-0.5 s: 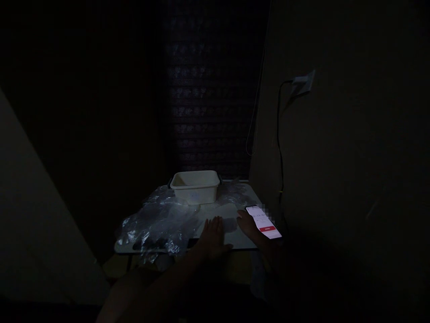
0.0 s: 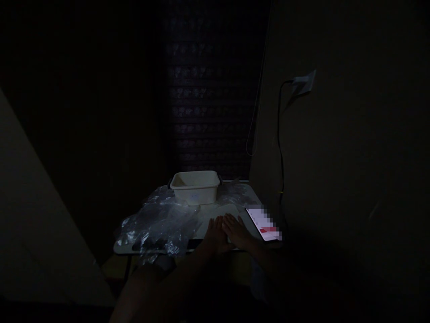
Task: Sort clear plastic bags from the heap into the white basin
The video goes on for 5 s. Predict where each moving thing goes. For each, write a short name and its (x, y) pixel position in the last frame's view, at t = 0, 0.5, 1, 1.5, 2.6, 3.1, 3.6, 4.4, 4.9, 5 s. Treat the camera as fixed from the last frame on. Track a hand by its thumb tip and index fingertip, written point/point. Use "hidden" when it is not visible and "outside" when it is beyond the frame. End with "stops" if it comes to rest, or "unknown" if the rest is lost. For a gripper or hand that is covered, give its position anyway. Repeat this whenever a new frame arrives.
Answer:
clear plastic bag: (226, 225) (226, 226) (226, 227) (226, 225) (225, 225) (225, 225) (225, 225) (221, 227) (217, 211) (217, 210)
left hand: (237, 247)/(229, 221) (237, 247)/(232, 224) (237, 247)/(231, 223) (234, 238)/(225, 222) (232, 242)/(228, 223) (232, 242)/(227, 222) (232, 239)/(221, 218) (217, 223)/(217, 221) (212, 208)/(211, 211) (213, 209)/(210, 212)
right hand: (225, 229)/(221, 221) (225, 233)/(221, 224) (223, 231)/(222, 222) (227, 222)/(223, 215) (220, 230)/(221, 220) (220, 230)/(221, 220) (228, 220)/(226, 222) (222, 218)/(219, 219) (217, 213)/(218, 213) (219, 210)/(220, 211)

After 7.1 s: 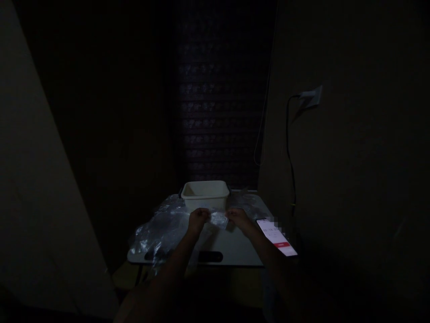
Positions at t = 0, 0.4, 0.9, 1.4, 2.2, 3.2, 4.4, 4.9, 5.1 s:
clear plastic bag: (218, 219) (221, 214) (207, 190) (194, 202) (197, 194) hidden hidden hidden hidden
clear plastic bag: hidden hidden hidden hidden hidden (196, 241) (202, 237) (205, 236) (208, 235)
left hand: (208, 212)/(208, 212) (183, 197)/(181, 197) (186, 198)/(182, 195) (185, 204)/(182, 200) (186, 194)/(185, 193) (198, 223)/(203, 221) (203, 226)/(205, 225) (206, 225)/(207, 223) (207, 225)/(208, 224)
right hand: (226, 214)/(225, 216) (229, 209)/(228, 211) (215, 186)/(214, 187) (199, 198)/(197, 199) (228, 200)/(224, 200) unknown

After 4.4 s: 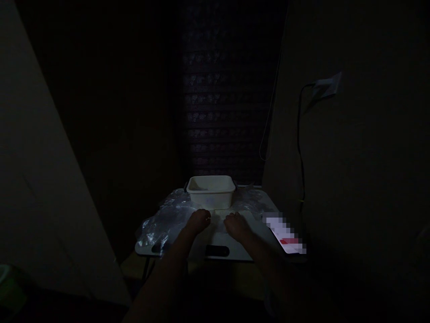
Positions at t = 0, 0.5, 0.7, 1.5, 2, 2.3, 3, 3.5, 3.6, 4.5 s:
clear plastic bag: (207, 231) (210, 231) (213, 230) (222, 225) (229, 221) (224, 221) (228, 215) (233, 214) (233, 214) (236, 217)
left hand: (208, 221)/(211, 220) (212, 220)/(213, 218) (213, 220)/(214, 219) (219, 221)/(223, 213) (223, 209)/(224, 211) (225, 205)/(229, 204) (216, 199)/(221, 198) (213, 197)/(213, 201) (212, 197)/(213, 200) (236, 205)/(236, 206)
right hand: (227, 225)/(227, 227) (229, 227)/(228, 229) (231, 224)/(230, 226) (234, 217)/(232, 217) (244, 210)/(242, 210) (239, 212)/(232, 195) (242, 206)/(240, 208) (250, 201)/(251, 203) (251, 201)/(251, 201) (242, 210)/(239, 201)

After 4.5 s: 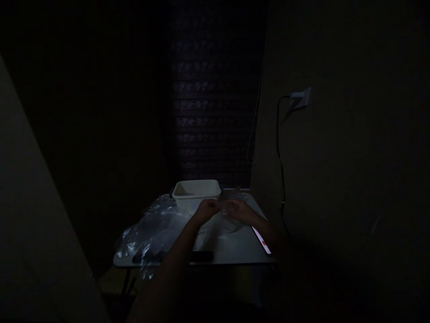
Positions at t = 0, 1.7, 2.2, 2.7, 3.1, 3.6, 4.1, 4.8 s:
clear plastic bag: (220, 221) (228, 208) (230, 230) (229, 241) (226, 235) (224, 234) (221, 234) (220, 233)
left hand: (220, 209)/(221, 210) (207, 208)/(210, 208) (217, 241)/(214, 248) (221, 244)/(220, 244) (236, 258)/(232, 241) unknown
right hand: (226, 214)/(224, 205) (251, 213)/(245, 207) (249, 239)/(242, 238) (248, 241)/(242, 242) (239, 238)/(231, 238) (235, 232)/(231, 230) (229, 224)/(226, 222) (234, 223)/(231, 224)

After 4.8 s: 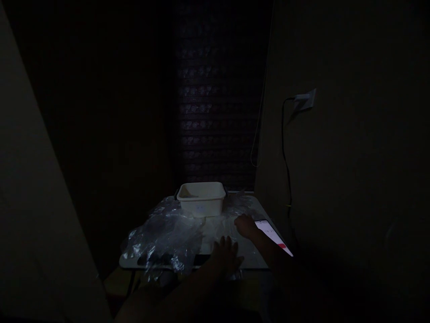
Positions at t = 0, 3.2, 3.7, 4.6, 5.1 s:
clear plastic bag: (224, 236) (229, 237) (233, 239) (230, 236) (234, 238)
left hand: (245, 258)/(238, 244) (218, 212)/(226, 218) (233, 216)/(241, 224) (231, 261)/(228, 244) (232, 258)/(227, 254)

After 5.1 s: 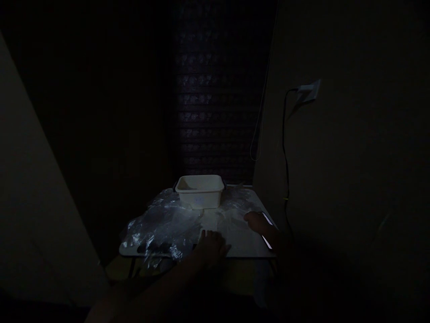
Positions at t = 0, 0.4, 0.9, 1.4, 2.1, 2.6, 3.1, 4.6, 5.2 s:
left hand: (228, 247)/(224, 244) (236, 247)/(234, 233) (218, 258)/(234, 243) (224, 256)/(229, 253) (217, 235)/(218, 240) (213, 238)/(213, 234) (228, 238)/(230, 230) (230, 237)/(219, 222) (228, 248)/(226, 249)
right hand: (249, 222)/(243, 222) (249, 229)/(240, 228) (255, 240)/(242, 233) (255, 266)/(244, 239) (243, 232)/(241, 228) (249, 235)/(245, 228) (248, 232)/(244, 225) (231, 236)/(231, 223) (240, 223)/(237, 212)

